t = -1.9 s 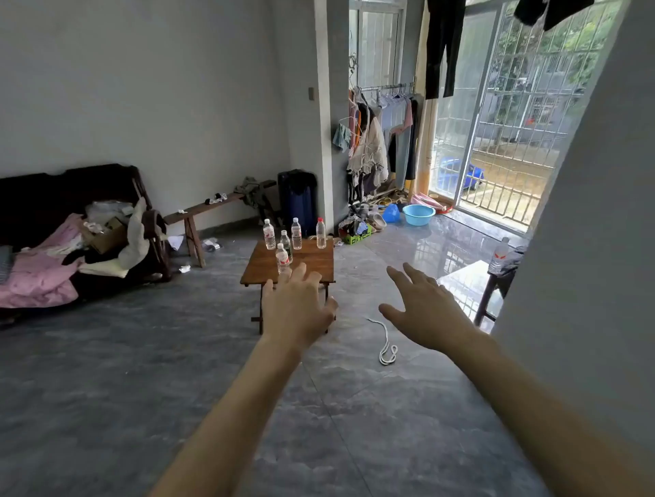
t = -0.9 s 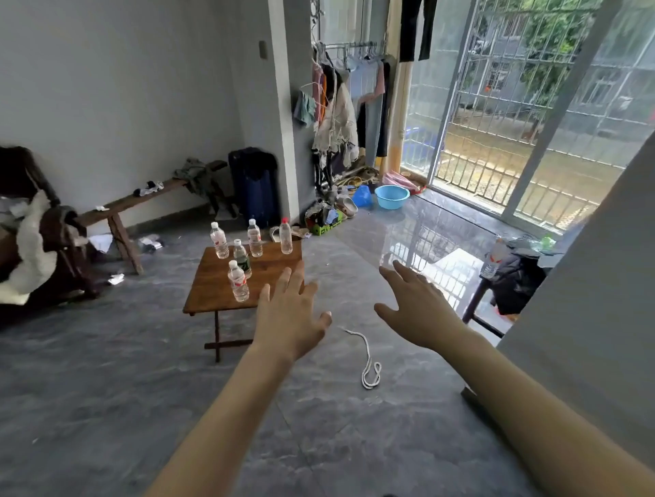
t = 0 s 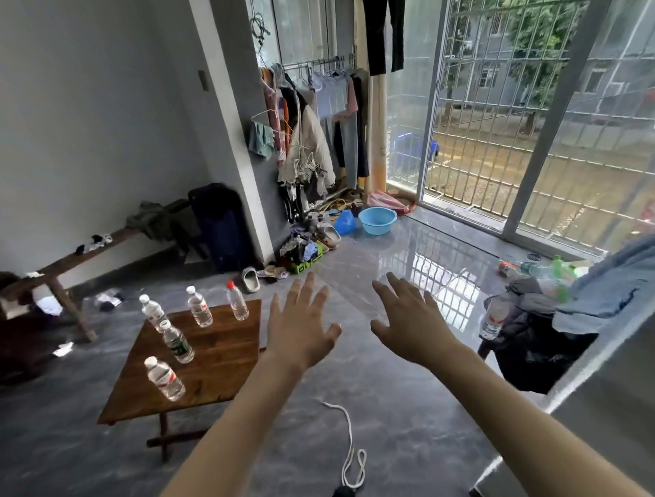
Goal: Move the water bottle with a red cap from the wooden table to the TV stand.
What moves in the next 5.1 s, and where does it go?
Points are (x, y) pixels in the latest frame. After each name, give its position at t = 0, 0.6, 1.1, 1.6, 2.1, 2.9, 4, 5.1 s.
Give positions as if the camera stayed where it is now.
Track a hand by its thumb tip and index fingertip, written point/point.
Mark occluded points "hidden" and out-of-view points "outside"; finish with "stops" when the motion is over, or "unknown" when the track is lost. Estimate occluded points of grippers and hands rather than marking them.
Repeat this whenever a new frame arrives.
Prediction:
clear water bottle with red cap: (237, 301) (237, 301) (237, 301) (237, 301) (237, 301) (237, 301) (221, 284) (194, 152)
left hand: (339, 319)/(327, 282) (320, 215)/(306, 194) (287, 202)/(272, 190) (255, 210)/(236, 207) (226, 241)/(203, 242) (231, 276)/(209, 282) (228, 277)/(212, 279) (202, 149)/(188, 140)
right hand: (369, 319)/(374, 277) (341, 205)/(343, 179) (306, 191)/(301, 173) (276, 188)/(264, 179) (242, 215)/(228, 210) (225, 260)/(215, 261) (231, 285)/(230, 287) (210, 172)/(209, 183)

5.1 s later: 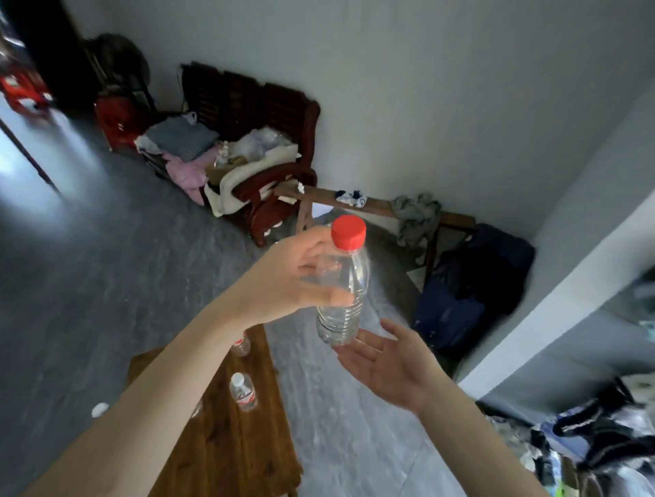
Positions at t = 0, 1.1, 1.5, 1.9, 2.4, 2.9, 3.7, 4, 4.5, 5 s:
clear water bottle with red cap: (343, 282) outside hidden hidden hidden hidden hidden hidden hidden hidden
left hand: (352, 299)/(356, 246) outside unknown
right hand: (375, 322)/(348, 335) outside unknown

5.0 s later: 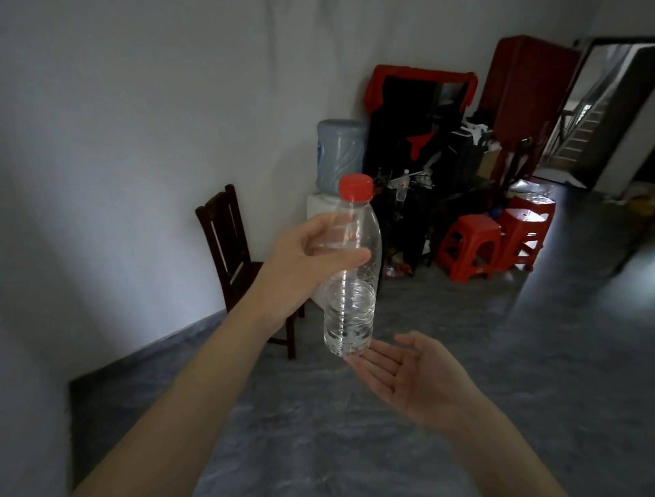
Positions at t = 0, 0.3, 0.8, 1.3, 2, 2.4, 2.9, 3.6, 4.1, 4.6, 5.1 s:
clear water bottle with red cap: (352, 268) (403, 212) (426, 177) (398, 147) (392, 146) (407, 141) (401, 147) (392, 165) (390, 178) (391, 185) (391, 186)
left hand: (366, 257)/(358, 219) (417, 205)/(407, 180) (435, 166)/(425, 158) (401, 141)/(398, 133) (396, 143)/(391, 137) (411, 139)/(404, 135) (404, 145)/(398, 141) (395, 165)/(391, 161) (392, 180)/(390, 173) (393, 187)/(391, 180) (387, 177)/(384, 170)
right hand: (387, 343)/(352, 349) (419, 276)/(392, 282) (436, 227)/(414, 235) (408, 188)/(394, 194) (399, 179)/(389, 184) (412, 171)/(403, 174) (406, 174)/(400, 175) (401, 185)/(396, 187) (396, 196)/(391, 199) (398, 192)/(394, 196) (402, 176)/(401, 177)

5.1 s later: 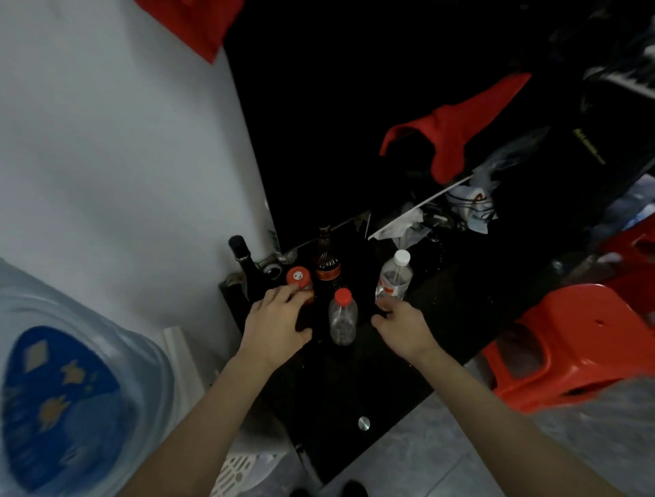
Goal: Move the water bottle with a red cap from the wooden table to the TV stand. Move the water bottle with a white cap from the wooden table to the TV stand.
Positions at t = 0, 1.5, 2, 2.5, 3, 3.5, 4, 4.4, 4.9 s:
left hand: (311, 328)/(309, 287) outside unknown
right hand: (372, 317)/(376, 299) outside unknown

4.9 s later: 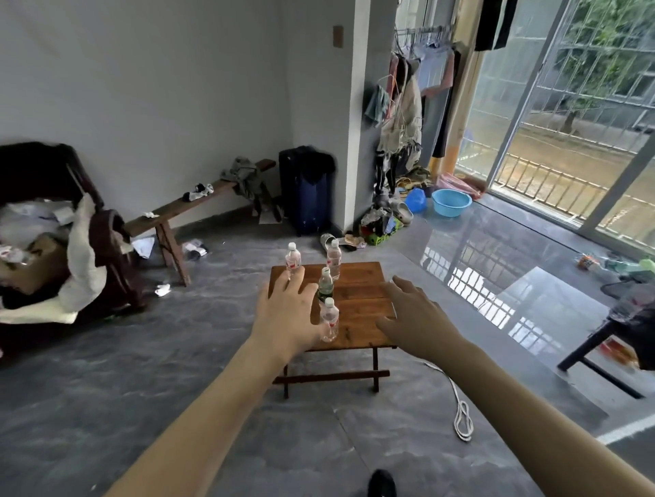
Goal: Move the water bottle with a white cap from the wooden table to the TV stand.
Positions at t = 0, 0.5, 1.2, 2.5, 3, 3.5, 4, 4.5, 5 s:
white-capped water bottle with red and white label: (329, 321) (329, 321) (329, 321) (333, 268) (350, 196) (396, 139) (433, 123) (561, 162) outside
left hand: (329, 319)/(315, 278) (341, 241)/(328, 221) (333, 293)/(321, 281) (340, 272)/(331, 253) (359, 196)/(347, 179) (409, 134)/(397, 116) (439, 114)/(437, 96) (582, 149)/(580, 128) outside
right hand: (379, 318)/(379, 281) (376, 246)/(372, 229) (352, 287)/(349, 277) (345, 288)/(339, 291) (362, 227)/(350, 234) (404, 179)/(388, 187) (442, 171)/(422, 179) (551, 230)/(519, 229) outside

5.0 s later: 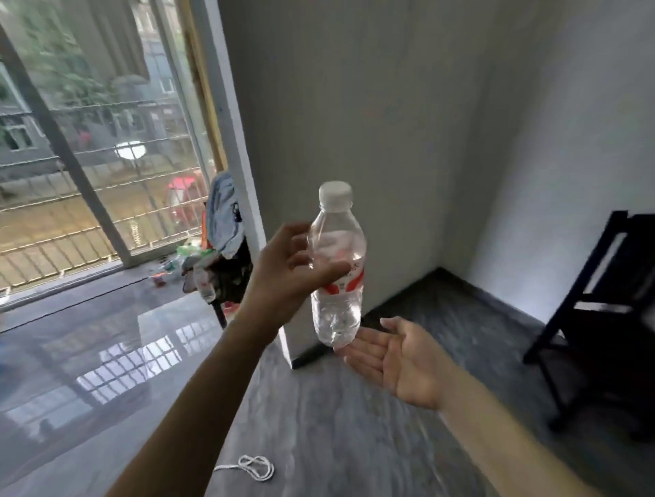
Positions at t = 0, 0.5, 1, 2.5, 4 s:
white-capped water bottle with red and white label: (336, 266) (591, 289) outside hidden outside
left hand: (349, 271)/(325, 233) (615, 294)/(593, 249) outside unknown
right hand: (374, 326)/(343, 336) (587, 364)/(537, 358) outside unknown

